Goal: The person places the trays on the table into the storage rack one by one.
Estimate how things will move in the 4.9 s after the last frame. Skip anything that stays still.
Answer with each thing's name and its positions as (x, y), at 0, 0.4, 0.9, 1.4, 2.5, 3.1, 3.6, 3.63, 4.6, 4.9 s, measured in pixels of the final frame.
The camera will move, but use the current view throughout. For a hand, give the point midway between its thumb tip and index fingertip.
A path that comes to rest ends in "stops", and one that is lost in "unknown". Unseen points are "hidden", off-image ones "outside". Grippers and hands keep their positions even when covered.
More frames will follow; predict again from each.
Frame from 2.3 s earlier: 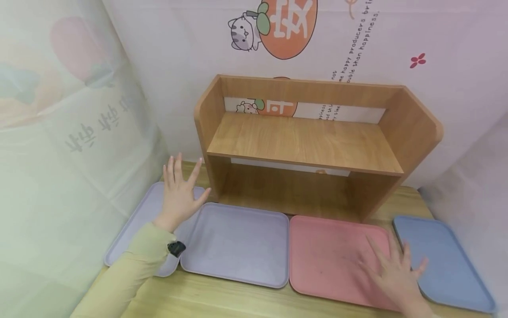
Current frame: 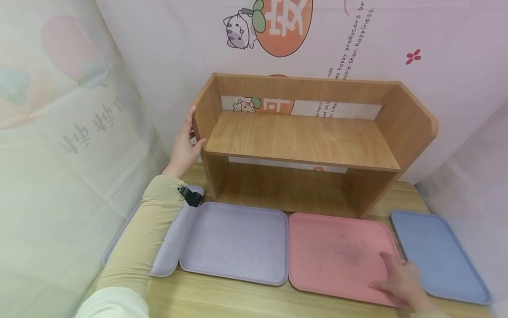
pink tray: (344, 257) (347, 258) (351, 259) hidden (332, 249) (292, 209) (302, 173) (302, 173) (287, 156) (281, 156)
right hand: (380, 271) (389, 267) (406, 266) unknown

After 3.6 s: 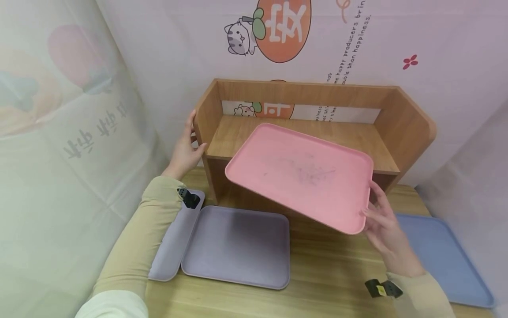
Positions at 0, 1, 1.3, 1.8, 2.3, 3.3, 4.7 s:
pink tray: (302, 176) (287, 159) (281, 159) (280, 159) (279, 163) (272, 168) (257, 150)
right hand: (369, 195) (332, 185) (322, 184) (354, 164) (343, 175) (337, 192) (300, 179)

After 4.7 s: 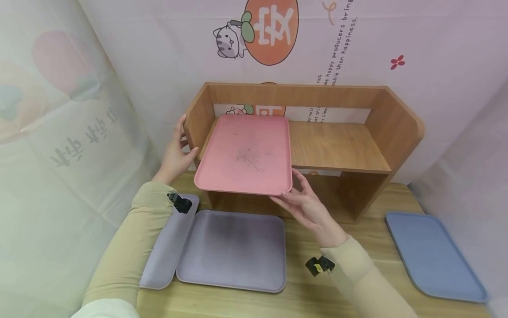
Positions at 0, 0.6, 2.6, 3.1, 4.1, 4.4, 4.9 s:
blue tray: (433, 256) (433, 256) (433, 256) (433, 256) (416, 250) (408, 250) (403, 249)
right hand: (292, 180) (288, 180) (425, 258) (415, 261) (387, 256) (379, 256) (392, 257)

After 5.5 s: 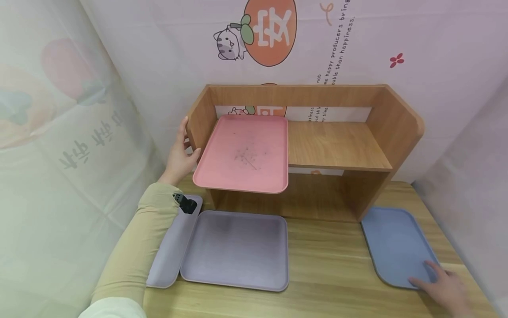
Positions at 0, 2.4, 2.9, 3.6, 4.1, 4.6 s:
blue tray: (401, 247) hidden hidden (399, 148) (355, 168) (344, 175)

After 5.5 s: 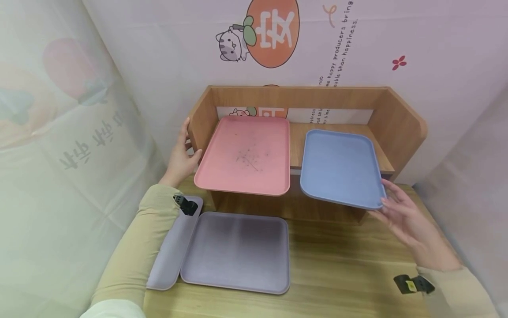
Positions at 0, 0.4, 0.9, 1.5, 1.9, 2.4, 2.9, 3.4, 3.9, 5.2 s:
blue tray: (341, 167) (342, 161) (342, 153) (340, 149) stops
right hand: (387, 191) (387, 182) (389, 175) (390, 168) (386, 168) (384, 175) (359, 199) (320, 234) (301, 246) (294, 253)

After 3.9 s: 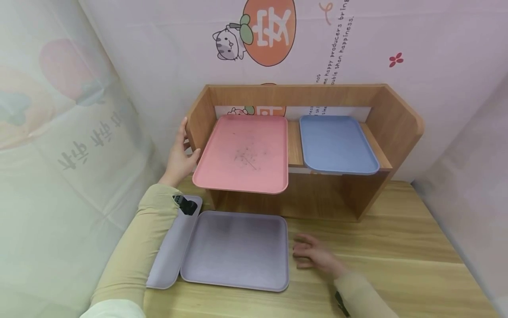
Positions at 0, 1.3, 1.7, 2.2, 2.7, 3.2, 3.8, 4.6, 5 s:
purple tray: (237, 250) (238, 250) (247, 252) (265, 254) (281, 256) (286, 256) (286, 259) (288, 243) (292, 237)
right hand: (300, 244) (293, 251) (302, 252) (319, 253) (333, 252) (338, 251) (338, 251) (340, 242) (342, 239)

